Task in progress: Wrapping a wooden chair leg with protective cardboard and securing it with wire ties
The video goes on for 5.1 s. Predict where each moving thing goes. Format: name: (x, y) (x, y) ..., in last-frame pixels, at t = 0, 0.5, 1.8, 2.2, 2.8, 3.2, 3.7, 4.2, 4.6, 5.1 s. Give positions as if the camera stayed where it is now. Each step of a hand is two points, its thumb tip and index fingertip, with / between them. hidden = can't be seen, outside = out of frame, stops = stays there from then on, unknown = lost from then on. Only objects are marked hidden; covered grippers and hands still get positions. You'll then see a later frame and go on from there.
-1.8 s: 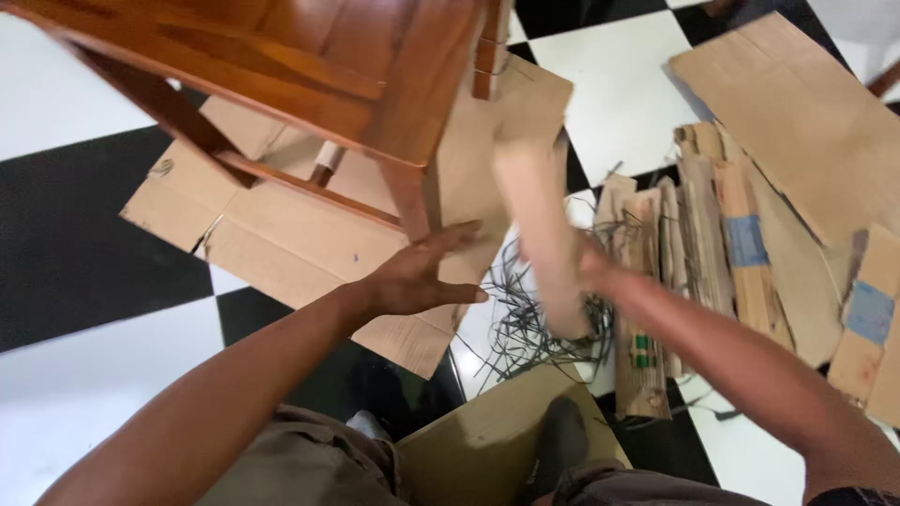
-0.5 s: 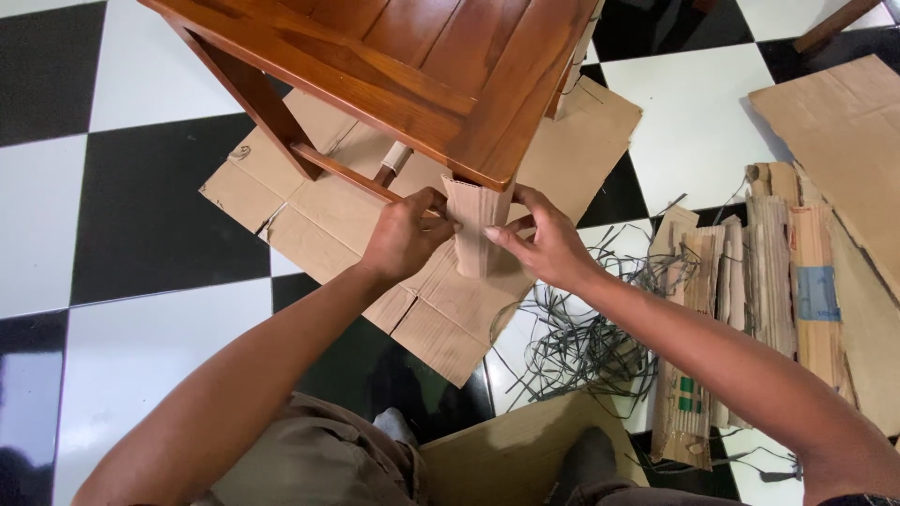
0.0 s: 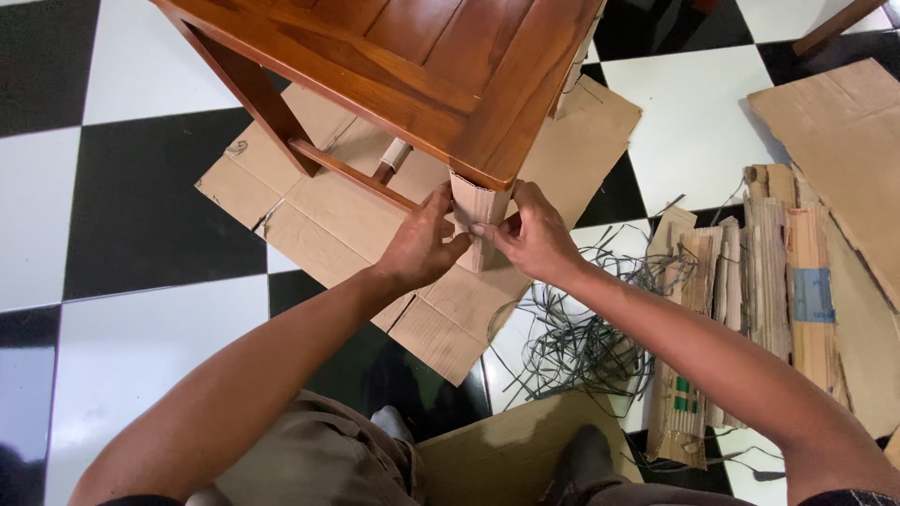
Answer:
long black plastic tie: hidden hidden (570, 260) (544, 283) (624, 190) (513, 226) (569, 203) (609, 159) (672, 121) (665, 156)
left hand: (467, 240)/(459, 182) (453, 259)/(429, 211) (478, 301)/(481, 279) (511, 292)/(521, 279) (496, 296)/(493, 302) (516, 270)/(518, 272) (488, 219)/(487, 246) (488, 263)/(492, 246) (476, 287)/(485, 264) (478, 289)/(483, 268)
right hand: (480, 225)/(504, 190) (504, 240)/(519, 198) (569, 258)/(561, 248) (545, 268)/(528, 265) (688, 141)/(693, 120) (554, 225)/(531, 221) (605, 217)/(605, 230) (666, 180)/(656, 186) (676, 143)/(711, 99) (561, 278)/(554, 263)

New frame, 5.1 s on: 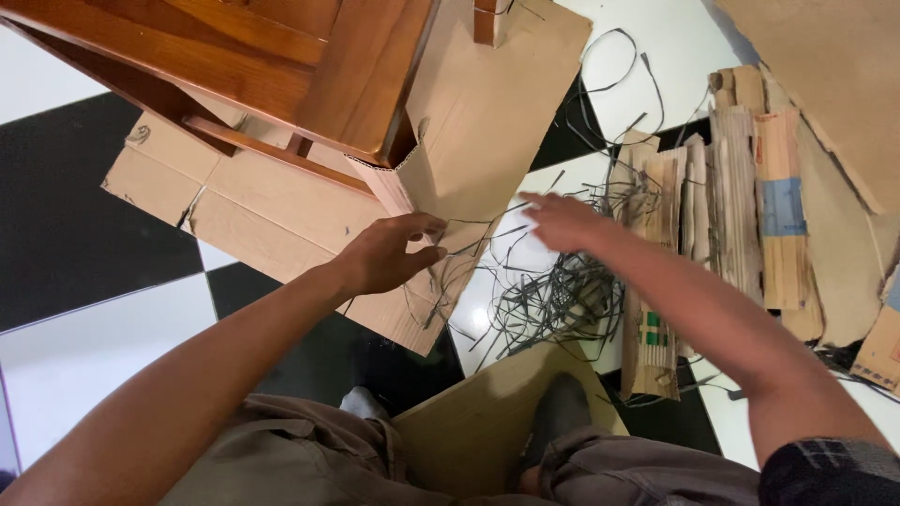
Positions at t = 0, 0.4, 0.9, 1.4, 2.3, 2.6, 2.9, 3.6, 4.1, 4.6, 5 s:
folded corrugated cardboard strip: (401, 188) (401, 188) (401, 188) (401, 188) (404, 195) (400, 195) (390, 196) (375, 200) (379, 200) (399, 199) (402, 197)
short black plastic tie: (509, 211) (503, 231) (395, 251) (377, 258) (425, 143) (359, 188) (347, 178) (241, 178) (340, 170) (347, 168) (282, 198)
left hand: (438, 254)/(444, 231) (438, 257)/(442, 233) (450, 247)/(451, 241) (440, 245)/(436, 252) (422, 205)/(390, 160) (420, 202)/(390, 164) (413, 181)/(383, 145) (392, 166)/(398, 127) (377, 171)/(383, 113) (374, 176)/(379, 173) (401, 199)/(405, 199)
right hand: (535, 231)/(528, 216) (538, 238)/(522, 225) (472, 242)/(473, 233) (489, 257)/(474, 223) (505, 151)/(497, 145) (438, 204)/(439, 162) (427, 195)/(442, 167) (380, 193)/(396, 147) (401, 196)/(405, 135) (409, 197)/(421, 137) (409, 180)/(439, 151)

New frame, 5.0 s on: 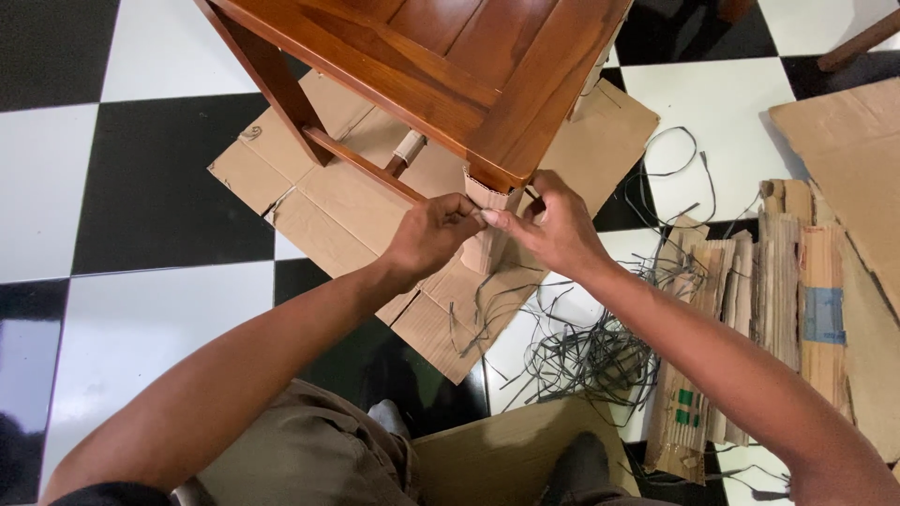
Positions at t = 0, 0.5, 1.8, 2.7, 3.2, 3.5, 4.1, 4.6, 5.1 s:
short black plastic tie: (481, 212) (501, 215) (504, 240) (498, 226) (492, 218) (495, 213) (498, 213) stops
left hand: (479, 226)/(481, 226) (493, 222)/(488, 228) (514, 218)/(504, 228) (500, 236)/(501, 223) (488, 237)/(485, 236) (491, 221)/(489, 219) (488, 221)/(494, 213) (488, 224)/(493, 214) (484, 223)/(484, 217)
right hand: (490, 210)/(518, 190) (513, 217)/(527, 195) (511, 251)/(507, 262) (516, 245)/(508, 228) (521, 237)/(495, 218) (509, 230)/(501, 214) (508, 222)/(510, 218) (511, 219)/(509, 218) (509, 220)/(520, 215)

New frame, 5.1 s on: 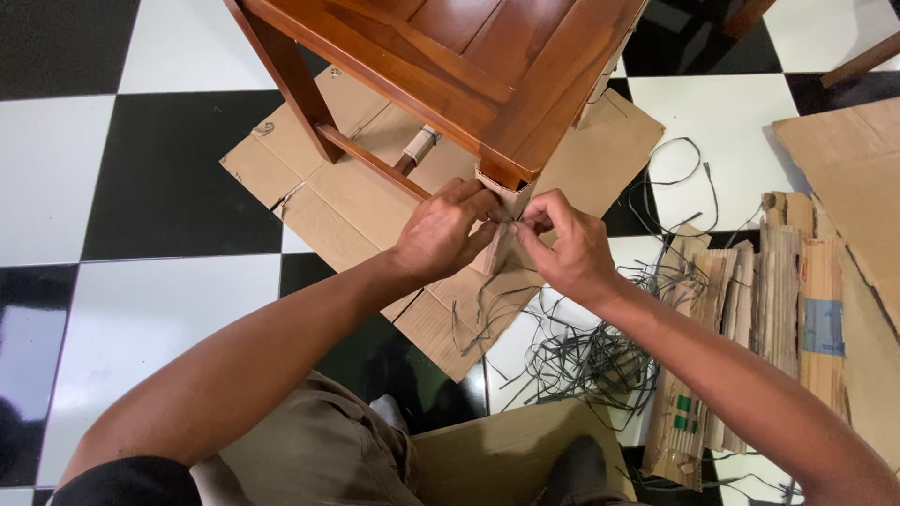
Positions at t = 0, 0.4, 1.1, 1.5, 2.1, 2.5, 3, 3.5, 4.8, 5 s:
left hand: (493, 226)/(492, 220) (493, 227)/(493, 221) (486, 225)/(491, 217) (505, 229)/(500, 217) (498, 213)/(495, 213) (505, 208)/(499, 214) (501, 218)/(490, 219) (478, 217)/(479, 215) (487, 230)/(497, 226) (501, 239)/(508, 234)
right hand: (517, 223)/(528, 219) (516, 221)/(512, 221) (525, 238)/(514, 232) (529, 239)/(519, 235) (533, 237)/(517, 233) (535, 237)/(521, 234) (537, 236)/(528, 217) (542, 211)/(535, 202) (550, 229)/(540, 219) (539, 246)/(532, 239)

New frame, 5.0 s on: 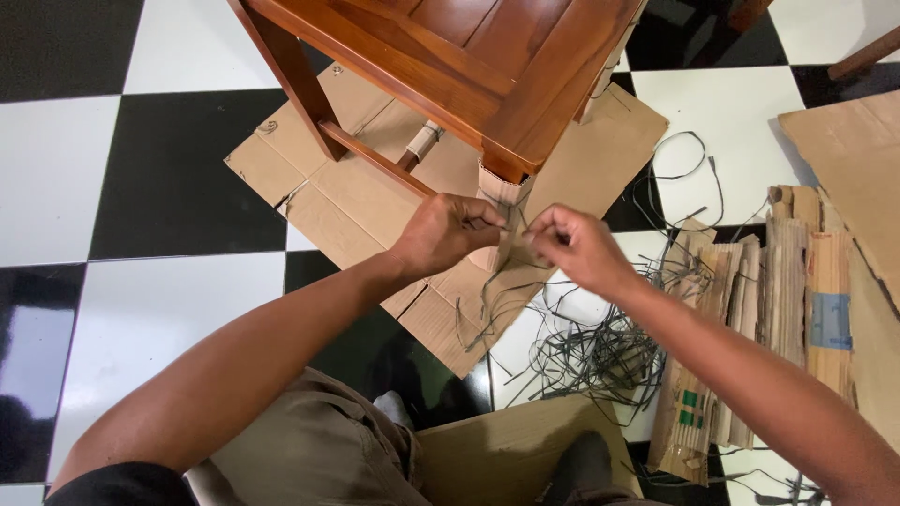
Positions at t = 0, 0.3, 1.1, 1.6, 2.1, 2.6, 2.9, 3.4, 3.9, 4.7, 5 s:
left hand: (499, 236)/(506, 231) (510, 241)/(513, 234) (497, 246)/(509, 238) (489, 243)/(499, 235) (495, 226)/(504, 211) (501, 205)/(488, 211) (500, 211)/(487, 214) (498, 211)/(488, 214) (496, 210)/(488, 213) (491, 219)/(488, 216) (493, 220)/(489, 220)
right hand: (537, 242)/(530, 236) (505, 251)/(510, 253) (517, 223)/(515, 231) (514, 225)/(506, 218) (517, 216)/(512, 215) (516, 221)/(514, 223) (515, 220)/(514, 221) (518, 215)/(515, 214) (518, 220)/(513, 218) (510, 224)/(507, 218) (508, 223)/(507, 219)

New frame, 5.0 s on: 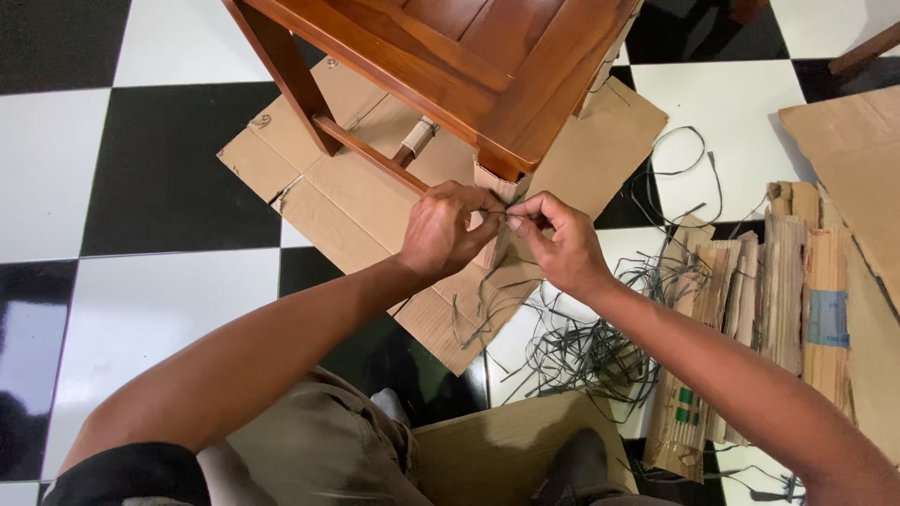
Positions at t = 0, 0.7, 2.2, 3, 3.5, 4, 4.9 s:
short black plastic tie: (481, 282) (481, 282) (481, 282) (471, 287) (484, 277) (503, 270) (543, 226)
left hand: (497, 219)/(493, 219) (478, 205)/(475, 207) (451, 297)/(454, 281) (457, 297)/(465, 284) (475, 277)/(471, 285) (476, 255)/(472, 256) (457, 217)/(458, 216)
right hand: (513, 222)/(511, 218) (529, 219)/(531, 220) (523, 318)/(510, 304) (486, 317)/(468, 306) (499, 298)/(498, 289) (535, 292)/(540, 287) (574, 225)/(574, 229)

